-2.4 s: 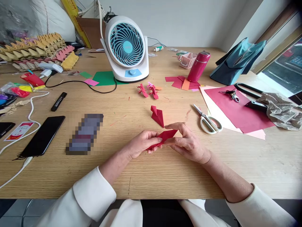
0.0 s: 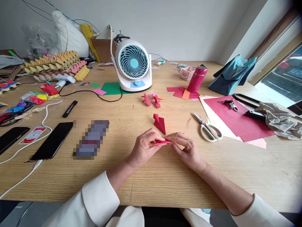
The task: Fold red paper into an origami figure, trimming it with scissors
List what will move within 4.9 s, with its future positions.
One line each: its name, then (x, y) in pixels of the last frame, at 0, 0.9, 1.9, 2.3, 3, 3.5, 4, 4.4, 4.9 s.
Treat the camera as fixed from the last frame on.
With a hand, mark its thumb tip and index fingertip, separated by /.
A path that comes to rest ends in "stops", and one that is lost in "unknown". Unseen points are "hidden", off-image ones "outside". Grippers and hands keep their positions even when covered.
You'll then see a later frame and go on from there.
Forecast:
left hand: (167, 143)/(164, 145) (169, 146)/(165, 145) (170, 149)/(163, 141) (171, 147)/(162, 139) (170, 144)/(166, 142) (167, 141)/(163, 142) (165, 139)/(161, 140) (168, 142)/(165, 143) (168, 145)/(163, 139)
right hand: (171, 143)/(164, 141) (169, 147)/(168, 151) (166, 146)/(166, 145) (168, 146)/(170, 144) (170, 142)/(171, 144) (167, 144)/(168, 146) (166, 145)/(167, 145) (164, 147)/(168, 150) (169, 144)/(168, 143)

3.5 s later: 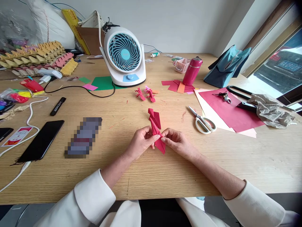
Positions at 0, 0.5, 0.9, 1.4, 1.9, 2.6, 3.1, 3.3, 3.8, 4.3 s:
red folded origami paper: (158, 136) (157, 136) (158, 137) (160, 136) (158, 134) (153, 132) (158, 136) (159, 139) (163, 146) (161, 145)
left hand: (162, 136)/(158, 136) (160, 133)/(156, 135) (162, 136)/(159, 137) (163, 139)/(158, 133) (160, 135)/(157, 134) (156, 129)/(150, 131) (144, 123)/(141, 121) (154, 139)/(155, 136) (158, 145)/(160, 147) (155, 148)/(160, 148)
right hand: (161, 138)/(163, 140) (161, 139)/(162, 139) (159, 142)/(163, 144) (163, 138)/(163, 137) (162, 138)/(162, 138) (160, 143)/(159, 132) (164, 143)/(165, 143) (165, 146)/(164, 145) (171, 149)/(169, 149) (168, 149)/(165, 151)

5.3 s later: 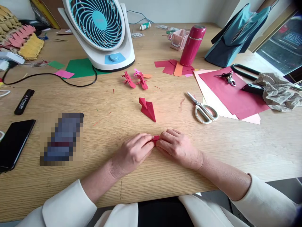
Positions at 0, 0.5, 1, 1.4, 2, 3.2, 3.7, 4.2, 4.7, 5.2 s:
left hand: (152, 145)/(155, 144) (155, 144)/(153, 148) (154, 144)/(154, 146) (155, 142)/(155, 146) (155, 140)/(155, 146) (155, 140)/(157, 143) (155, 140)/(156, 143) (154, 140)/(156, 143) (153, 141)/(157, 141) (148, 141)/(153, 138)
right hand: (159, 143)/(160, 146) (158, 142)/(161, 145) (166, 142)/(167, 147) (166, 143)/(167, 147) (168, 141)/(170, 145) (174, 141)/(171, 142) (167, 151)/(161, 144) (173, 150)/(169, 142) (174, 150)/(170, 144) (175, 148)/(170, 145)

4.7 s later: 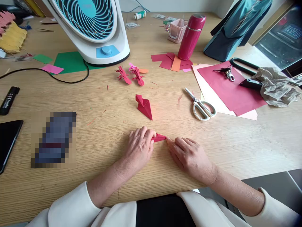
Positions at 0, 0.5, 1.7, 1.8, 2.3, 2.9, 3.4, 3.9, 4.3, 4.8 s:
red folded origami paper: (157, 137) (151, 139) (141, 126) (142, 126) (142, 125) (144, 136) (144, 136) (144, 138) (148, 140) (146, 142)
left hand: (150, 140)/(155, 139) (145, 139)/(150, 136) (145, 135)/(145, 129) (147, 135)/(148, 130) (144, 133)/(143, 134) (142, 132)/(135, 140) (145, 134)/(142, 139) (144, 135)/(139, 142) (151, 138)/(146, 143) (151, 139)/(141, 147)
right hand: (172, 148)/(168, 142) (172, 147)/(168, 144) (142, 139)/(154, 140) (142, 140)/(153, 141) (142, 139)/(151, 144) (145, 136)/(149, 140) (143, 140)/(151, 142) (146, 136)/(147, 134) (147, 135)/(151, 137) (144, 140)/(150, 140)

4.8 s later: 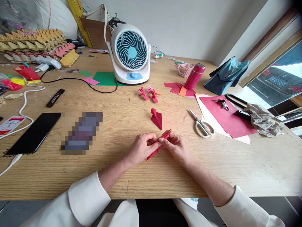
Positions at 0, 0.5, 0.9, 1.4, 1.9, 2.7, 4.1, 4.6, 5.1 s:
red folded origami paper: (159, 144) (158, 146) (158, 144) (160, 140) (159, 146) (158, 148) (155, 149) stops
left hand: (163, 142)/(154, 148) (162, 144)/(154, 149) (164, 141)/(158, 138) (160, 138)/(156, 143) (162, 142)/(161, 147) (152, 153)/(153, 156) (149, 152)/(150, 156) (147, 151)/(147, 156) (146, 151)/(146, 156)
right hand: (160, 139)/(162, 143) (166, 132)/(165, 137) (159, 139)/(160, 142) (162, 135)/(162, 140) (165, 150)/(162, 148) (163, 153)/(161, 156) (159, 151)/(158, 153) (159, 151)/(160, 154) (160, 151)/(161, 152)

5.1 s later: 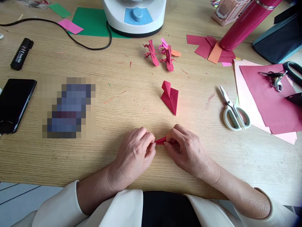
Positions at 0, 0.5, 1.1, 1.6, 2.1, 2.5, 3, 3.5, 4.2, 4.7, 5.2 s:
red folded origami paper: (163, 140) (161, 141) (161, 141) (161, 141) (163, 141) (166, 141) (173, 141) (188, 132) (180, 128) (176, 128) (175, 126)
left hand: (151, 142)/(152, 148) (147, 143)/(150, 149) (147, 144)/(153, 145) (144, 156)/(153, 145) (145, 154)/(154, 144) (151, 158)/(157, 144) (158, 143)/(156, 147) (177, 142)/(170, 143) (185, 137)/(175, 135) (185, 138)/(172, 133) (183, 133)/(175, 131)
right hand: (169, 143)/(171, 145) (168, 142)/(167, 145) (168, 141)/(169, 143) (168, 141)/(170, 144) (173, 141)/(169, 143) (173, 140)/(169, 142) (173, 143)/(176, 140) (197, 141)/(192, 130) (179, 140)/(184, 139) (177, 137)/(180, 137) (174, 139)/(178, 141)

